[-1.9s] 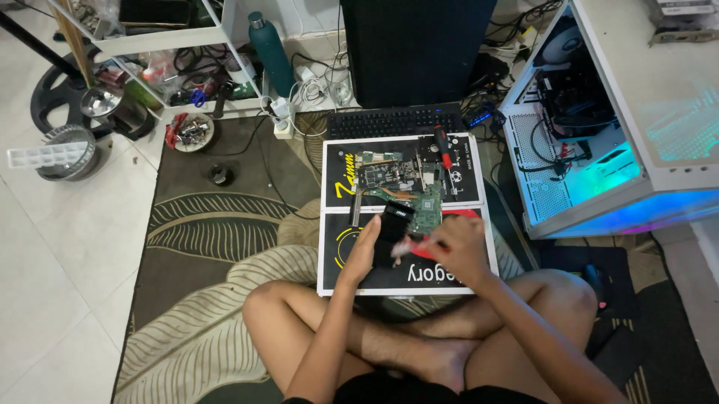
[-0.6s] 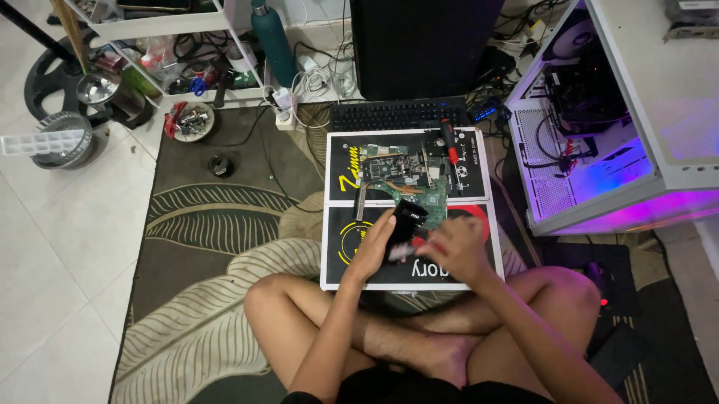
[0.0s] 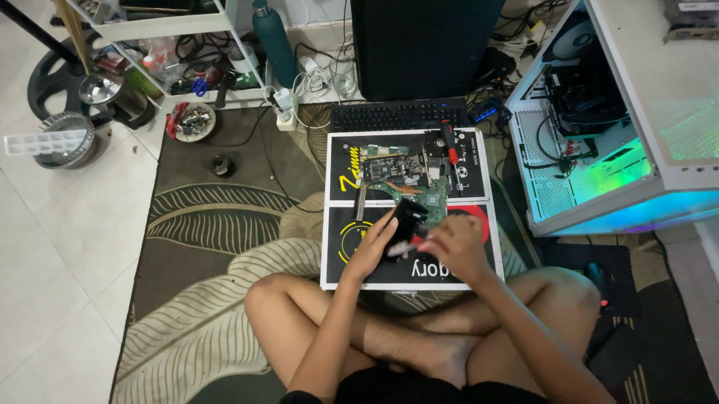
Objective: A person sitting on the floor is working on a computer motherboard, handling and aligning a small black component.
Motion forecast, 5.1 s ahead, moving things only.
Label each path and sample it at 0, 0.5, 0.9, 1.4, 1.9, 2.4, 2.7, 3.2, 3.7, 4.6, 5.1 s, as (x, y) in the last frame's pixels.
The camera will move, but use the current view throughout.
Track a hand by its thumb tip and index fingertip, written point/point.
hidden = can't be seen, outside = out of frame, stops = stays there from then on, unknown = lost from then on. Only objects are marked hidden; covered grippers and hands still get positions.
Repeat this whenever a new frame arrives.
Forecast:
black finned heatsink: (403, 229) (395, 230) (398, 241) (396, 238) (396, 241) (395, 243) (397, 240) (396, 241) (397, 236) stops
toothbrush: (420, 244) (422, 249) (442, 229) (444, 222) (443, 222) (439, 229) (441, 224) (433, 229) (433, 230) (441, 227) (441, 226)
right hand: (423, 237)/(437, 231) (421, 242)/(435, 237) (430, 233)/(442, 231) (437, 228)/(444, 230) (436, 227)/(444, 227) (433, 234)/(437, 236) (434, 228)/(445, 226) (428, 237)/(439, 233) stops

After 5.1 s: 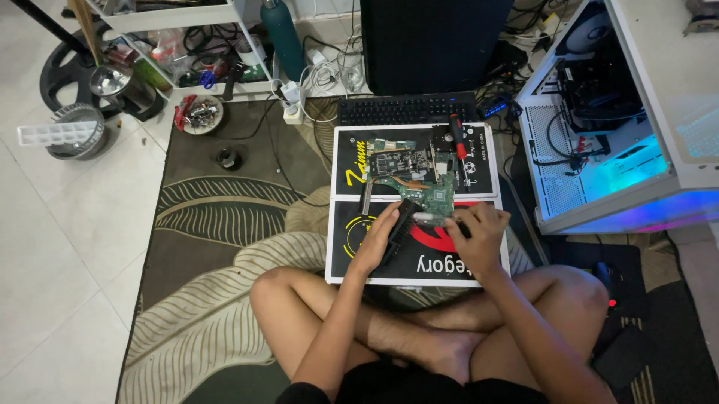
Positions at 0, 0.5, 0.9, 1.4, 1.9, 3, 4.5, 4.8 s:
toothbrush: (447, 221) (447, 220) (426, 236) (428, 233) (427, 236) (453, 216) (453, 209) (453, 207)
left hand: (394, 214)/(403, 205) (397, 216)/(406, 206) (398, 216)/(406, 206) (399, 218)/(407, 208) (401, 218)/(408, 208) (400, 217)/(407, 206) (415, 234)/(419, 212) (411, 223)/(417, 208)
right hand: (435, 228)/(445, 227) (436, 225)/(445, 223) (430, 230)/(440, 226) (433, 229)/(444, 226) (433, 230)/(443, 229) (441, 222)/(451, 224) (452, 210)/(456, 216) (452, 207)/(458, 210)

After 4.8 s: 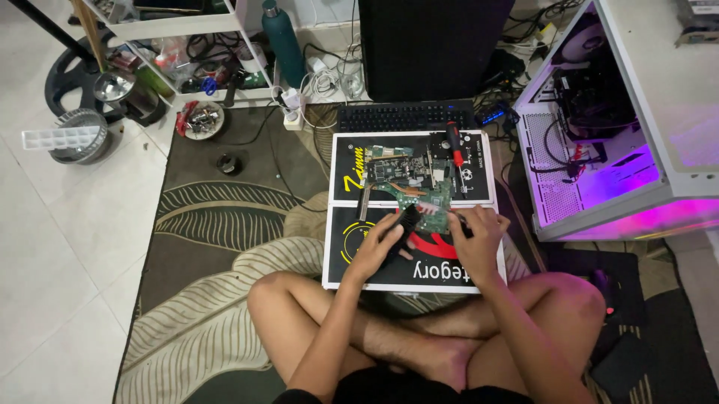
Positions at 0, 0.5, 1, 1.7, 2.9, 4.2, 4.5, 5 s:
toothbrush: (448, 213) (420, 234) (420, 236) (431, 224) (415, 245) (414, 245) (426, 228) (415, 250)
left hand: (406, 229)/(412, 214) (373, 212)/(395, 211) (373, 203)/(396, 213) (378, 212)/(391, 209) (375, 208)/(393, 202) (362, 208)/(395, 200) (361, 213)/(397, 204) (367, 206)/(397, 202)
right hand: (447, 214)/(452, 217) (428, 236)/(424, 232) (430, 241)/(426, 236) (434, 234)/(433, 230) (433, 238)/(431, 234) (430, 241)/(426, 234) (434, 234)/(431, 226) (431, 247)/(428, 242)

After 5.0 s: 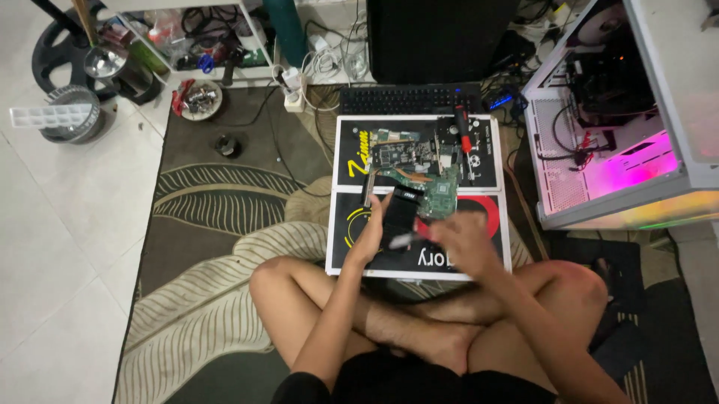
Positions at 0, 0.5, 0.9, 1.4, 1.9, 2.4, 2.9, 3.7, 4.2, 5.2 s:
toothbrush: (422, 235) (419, 248) (439, 212) (431, 218) (419, 231) (415, 232) (416, 245) (421, 245) (456, 193) (440, 213)
left hand: (376, 189)/(406, 185) (390, 199)/(396, 194) (390, 204)/(396, 194) (397, 205)/(405, 194) (380, 193)/(416, 192) (368, 195)/(413, 191) (380, 192)/(416, 192) (396, 204)/(392, 199) (399, 202)/(405, 192) (396, 193)/(399, 191)
right hand: (439, 231)/(435, 226) (439, 241)/(437, 236) (446, 228)/(440, 224) (446, 228)/(443, 221) (443, 226)/(437, 224) (442, 226)/(435, 224) (436, 238)/(432, 233) (440, 244)/(436, 239) (461, 205)/(460, 207) (455, 216)/(444, 209)

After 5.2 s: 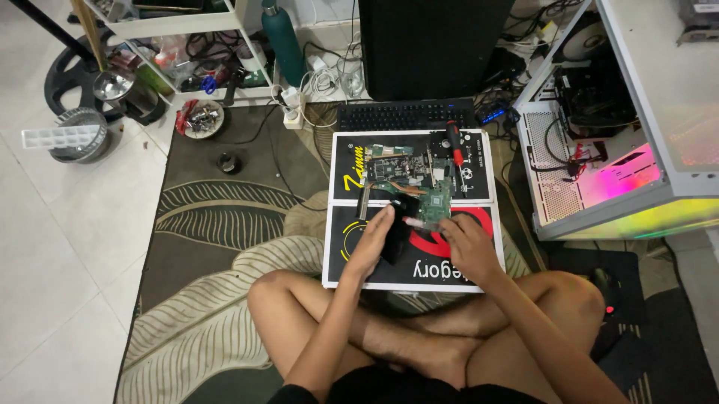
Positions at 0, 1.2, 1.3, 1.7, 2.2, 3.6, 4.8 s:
toothbrush: (435, 227) (434, 221) (420, 241) (428, 233) (432, 229) (415, 253) (446, 228)
left hand: (391, 207)/(395, 205) (391, 209)/(393, 206) (392, 209)/(394, 206) (390, 211)/(397, 207) (395, 212)/(401, 202) (394, 210)/(398, 204) (422, 237)/(413, 213)
right hand: (449, 230)/(438, 223) (443, 234)/(439, 229) (434, 246)/(428, 241) (441, 239)/(434, 234) (443, 237)/(440, 232) (439, 245)/(431, 238) (450, 248)/(445, 230)

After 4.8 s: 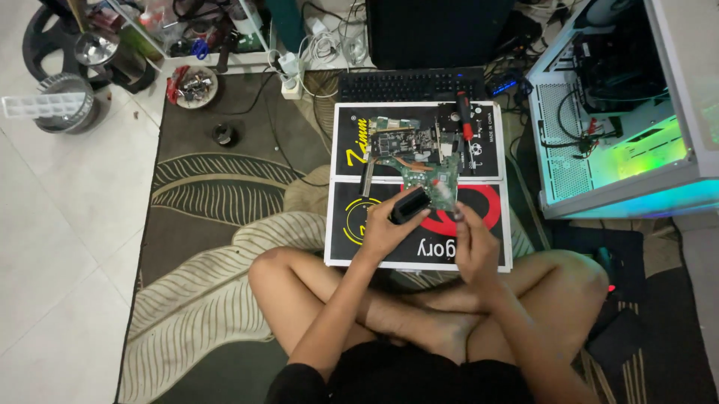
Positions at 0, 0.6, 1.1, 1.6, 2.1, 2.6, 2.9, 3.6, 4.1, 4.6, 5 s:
toothbrush: (454, 205) (441, 227) (444, 226) (422, 239) (451, 221) (468, 180) (447, 201) (437, 214) (429, 231) (428, 223) (437, 209)
left hand: (429, 214)/(420, 190) (430, 218)/(425, 193) (429, 218)/(424, 193) (427, 219)/(422, 190) (430, 218)/(424, 191) (428, 202)/(406, 184) (408, 184)/(401, 177) (409, 182)/(405, 177) (409, 188)/(405, 182) (394, 182)/(406, 175) (407, 181)/(412, 170)
right hand: (457, 226)/(453, 207) (454, 244)/(447, 225) (456, 245)/(446, 226) (451, 265)/(438, 237) (458, 253)/(452, 229) (475, 200)/(472, 192) (456, 204)/(451, 198) (458, 215)/(441, 209) (440, 220)/(438, 217) (436, 225)/(436, 219) (448, 205)/(450, 201)

